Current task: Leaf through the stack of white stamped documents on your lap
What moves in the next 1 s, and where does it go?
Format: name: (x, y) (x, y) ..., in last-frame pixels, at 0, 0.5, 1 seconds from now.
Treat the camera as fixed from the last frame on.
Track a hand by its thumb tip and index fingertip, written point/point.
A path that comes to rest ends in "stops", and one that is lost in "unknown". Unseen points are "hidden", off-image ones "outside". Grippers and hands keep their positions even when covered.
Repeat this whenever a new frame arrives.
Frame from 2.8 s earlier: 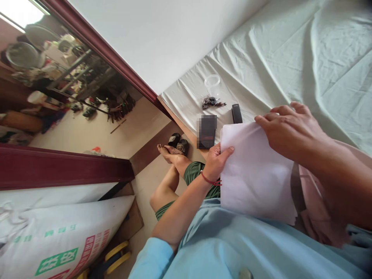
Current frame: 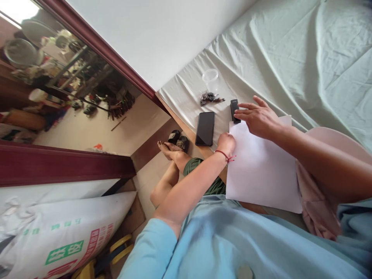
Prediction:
stack of white papers: (263, 163) (263, 169) (247, 157)
left hand: (236, 133)/(235, 138) (232, 140)/(231, 146) (211, 139)/(214, 146)
right hand: (247, 119)/(231, 118) (251, 115)/(243, 111) (268, 137)/(262, 132)

